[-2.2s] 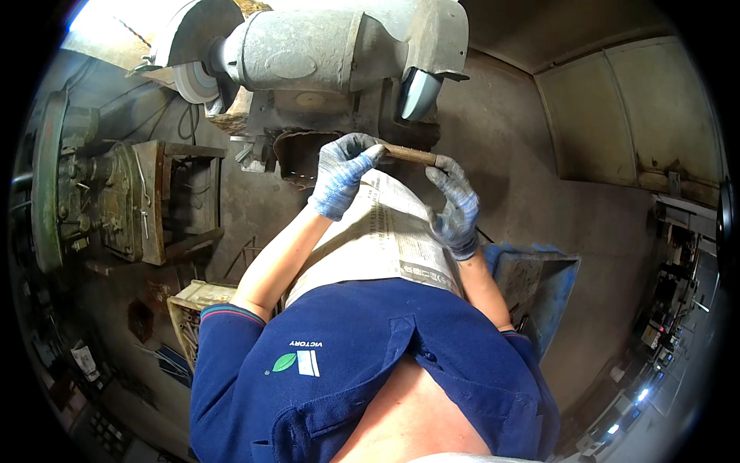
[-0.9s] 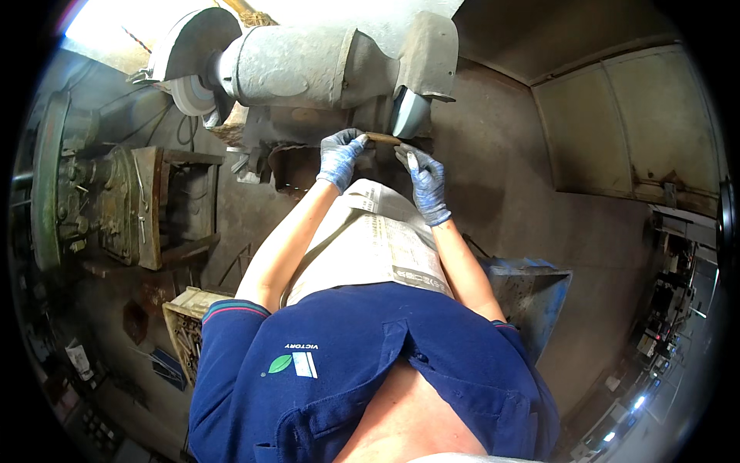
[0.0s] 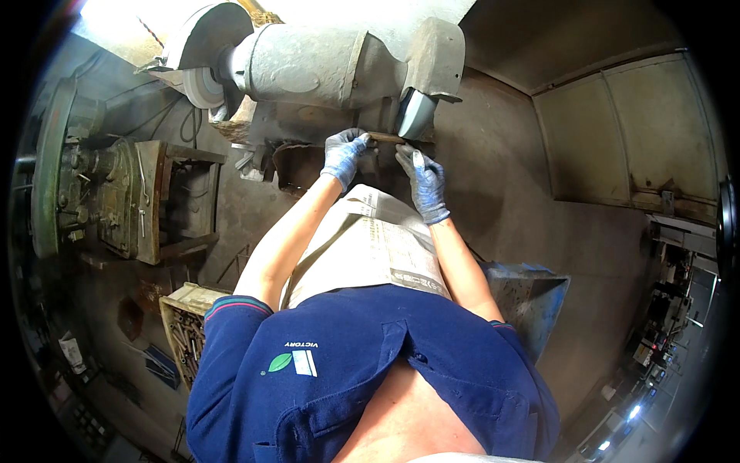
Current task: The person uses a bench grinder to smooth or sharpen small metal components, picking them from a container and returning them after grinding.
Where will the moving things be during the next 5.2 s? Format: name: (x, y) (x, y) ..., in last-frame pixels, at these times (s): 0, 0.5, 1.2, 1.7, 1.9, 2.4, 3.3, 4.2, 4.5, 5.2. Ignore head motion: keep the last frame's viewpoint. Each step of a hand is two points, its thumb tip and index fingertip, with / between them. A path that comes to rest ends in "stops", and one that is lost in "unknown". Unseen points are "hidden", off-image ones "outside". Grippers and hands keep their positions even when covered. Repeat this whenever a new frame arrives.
rusty perforated metal tube: (387, 138) (410, 188) hidden hidden hidden hidden hidden hidden hidden hidden
rusty perforated metal tube: hidden hidden hidden hidden hidden hidden (353, 196) (414, 161) (410, 153) (404, 145)
left hand: (369, 135)/(372, 138) (381, 186)/(386, 176) (255, 225)/(257, 223) (199, 320)/(196, 320) (196, 309)/(193, 311) (185, 312)/(183, 311) (328, 202)/(334, 184) (388, 161)/(391, 154) (389, 155)/(391, 150) (389, 145)/(391, 141)
right hand: (415, 154)/(405, 148) (416, 227)/(426, 204) (533, 289)/(538, 291) (483, 202)/(486, 193) (469, 196)/(473, 185) (466, 202)/(468, 189) (365, 230)/(372, 205) (434, 184)/(431, 176) (434, 173)/(427, 164) (427, 160)/(423, 155)

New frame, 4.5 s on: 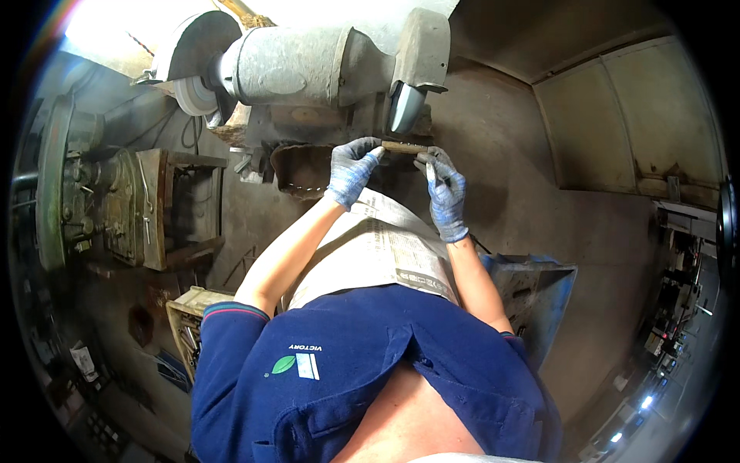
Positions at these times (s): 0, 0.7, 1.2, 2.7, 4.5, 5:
rusty perforated metal tube: (405, 147) (399, 139) (383, 137) (395, 166) (395, 138) (384, 133)
left hand: (383, 151)/(386, 145) (384, 140)/(386, 136) (367, 138)/(368, 135) (365, 156)/(369, 159) (377, 137)/(380, 138) (368, 130)/(370, 132)
right hand: (430, 166)/(422, 158) (423, 154)/(419, 149) (410, 151)/(404, 146) (405, 213)/(412, 181) (421, 154)/(414, 148) (412, 149)/(402, 143)

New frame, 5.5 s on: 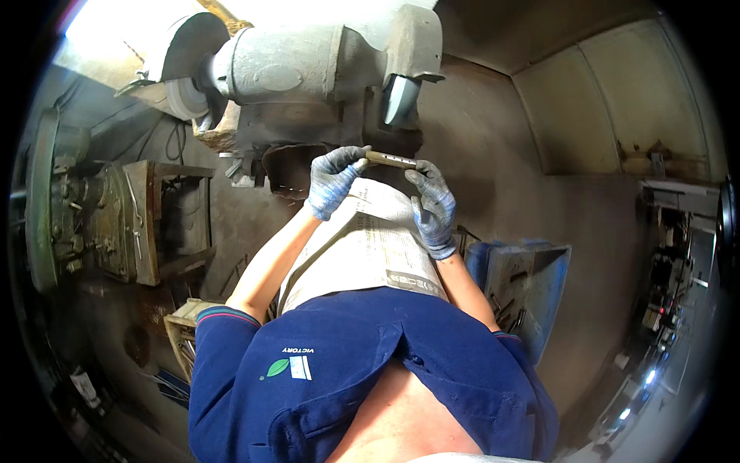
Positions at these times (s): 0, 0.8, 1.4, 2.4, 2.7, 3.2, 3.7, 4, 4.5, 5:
rusty perforated metal tube: hidden hidden hidden hidden (199, 298) (330, 209) (365, 180) (352, 172) (370, 205) (388, 171)
left hand: (364, 162)/(366, 153) (251, 210)/(251, 206) (209, 348)/(202, 347) (212, 341)/(212, 342) (187, 316)/(190, 308) (303, 208)/(318, 217) (346, 188)/(369, 180) (345, 169)/(368, 174) (366, 189)/(377, 218) (361, 173)/(362, 165)
right hand: (409, 196)/(408, 173) (516, 291)/(527, 295) (449, 188)/(448, 177) (438, 205)/(436, 196) (388, 227)/(379, 211) (352, 238)/(348, 213) (378, 213)/(381, 194) (370, 248)/(375, 228) (392, 214)/(387, 209) (409, 192)/(406, 181)

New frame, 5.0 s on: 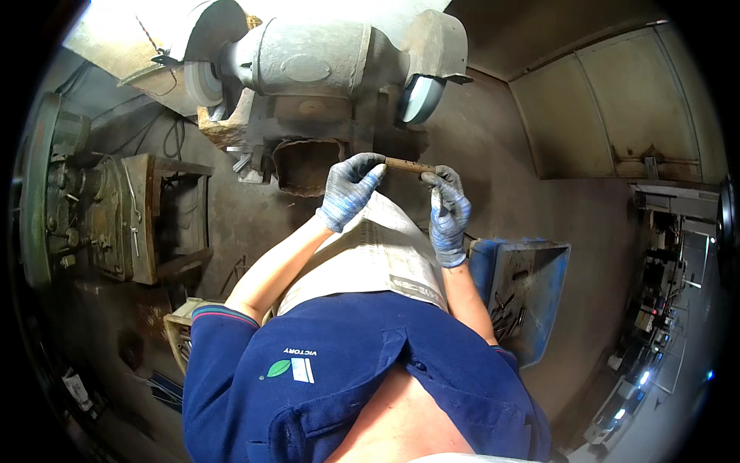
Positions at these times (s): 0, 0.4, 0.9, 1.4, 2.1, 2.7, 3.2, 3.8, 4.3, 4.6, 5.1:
rusty perforated metal tube: (409, 167) (416, 152) (416, 138) (416, 136) (390, 129) (406, 131) (386, 131) (416, 153) (418, 146) (412, 137) (397, 129)
left hand: (382, 168)/(383, 160) (389, 153)/(390, 144) (395, 138)/(396, 134) (398, 138)/(399, 135) (376, 129)/(377, 126) (389, 128)/(390, 127) (365, 132)/(368, 130) (389, 142)/(391, 148) (394, 143)/(395, 137) (392, 135)/(394, 135) (380, 125)/(382, 128)
right hand: (429, 188)/(428, 177) (441, 172)/(432, 162) (436, 157)/(432, 147) (436, 154)/(432, 146) (413, 145)/(408, 139) (426, 142)/(418, 144) (414, 147)/(403, 141) (434, 204)/(441, 169) (439, 178)/(436, 157) (435, 158)/(428, 147) (421, 145)/(414, 139)

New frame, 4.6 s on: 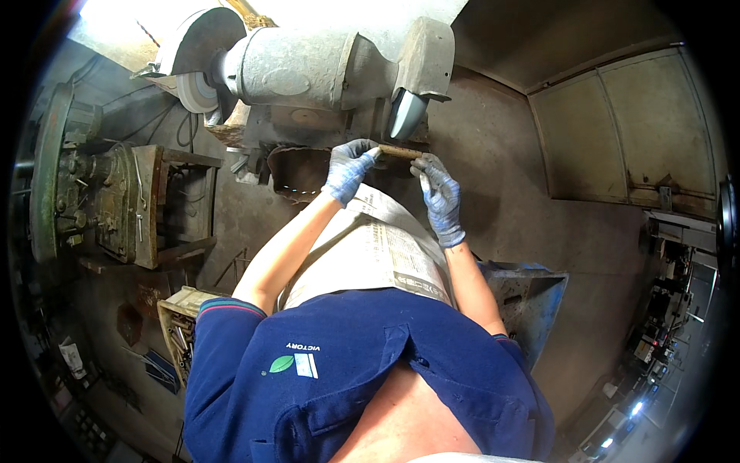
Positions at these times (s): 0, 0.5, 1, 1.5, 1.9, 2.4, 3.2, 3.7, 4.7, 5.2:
rusty perforated metal tube: (400, 152) (388, 142) (407, 147) (382, 139) (398, 180) (461, 253) hidden hidden hidden hidden
rusty perforated metal tube: hidden hidden hidden hidden hidden hidden hidden hidden (343, 205) (387, 183)
left hand: (379, 149)/(382, 148) (370, 137)/(372, 140) (388, 139)/(392, 142) (362, 136)/(364, 138) (371, 179)/(376, 170) (338, 179)/(341, 178) (183, 316)/(183, 313) (181, 303)/(181, 306) (319, 200)/(336, 198) (358, 183)/(363, 176)
right hand: (423, 175)/(417, 163) (411, 161)/(404, 153) (433, 160)/(422, 159) (408, 154)/(394, 155) (409, 213)/(414, 193) (459, 273)/(466, 266) (455, 230)/(454, 220) (421, 204)/(419, 191) (364, 231)/(361, 210) (404, 209)/(402, 198)

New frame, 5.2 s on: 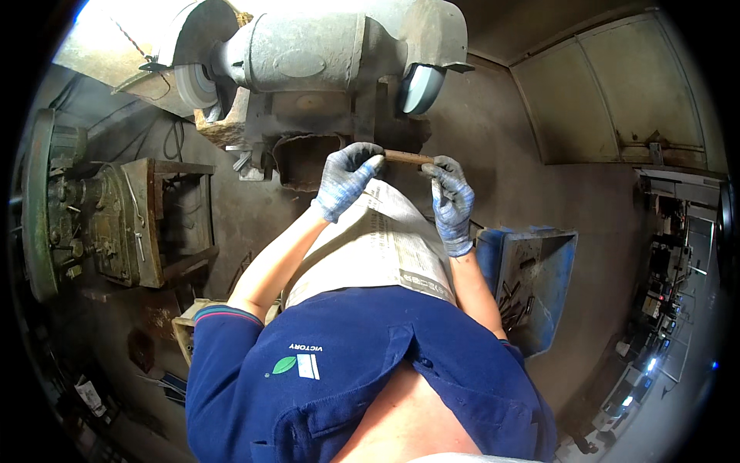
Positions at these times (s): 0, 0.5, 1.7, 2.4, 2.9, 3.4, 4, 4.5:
rusty perforated metal tube: (408, 157) (411, 133) (410, 123) (400, 142) (409, 140) (411, 137) (419, 128) (396, 120)
left hand: (379, 161)/(382, 154) (388, 134)/(390, 130) (392, 120)/(395, 120) (372, 144)/(375, 140) (382, 136)/(384, 138) (388, 138)/(388, 133) (400, 128)/(401, 127) (380, 118)/(380, 116)
right hand: (428, 181)/(426, 170) (429, 155)/(426, 142) (430, 138)/(426, 135) (421, 180)/(423, 154) (428, 181)/(430, 154) (435, 163)/(430, 147) (437, 147)/(437, 136) (416, 138)/(414, 130)

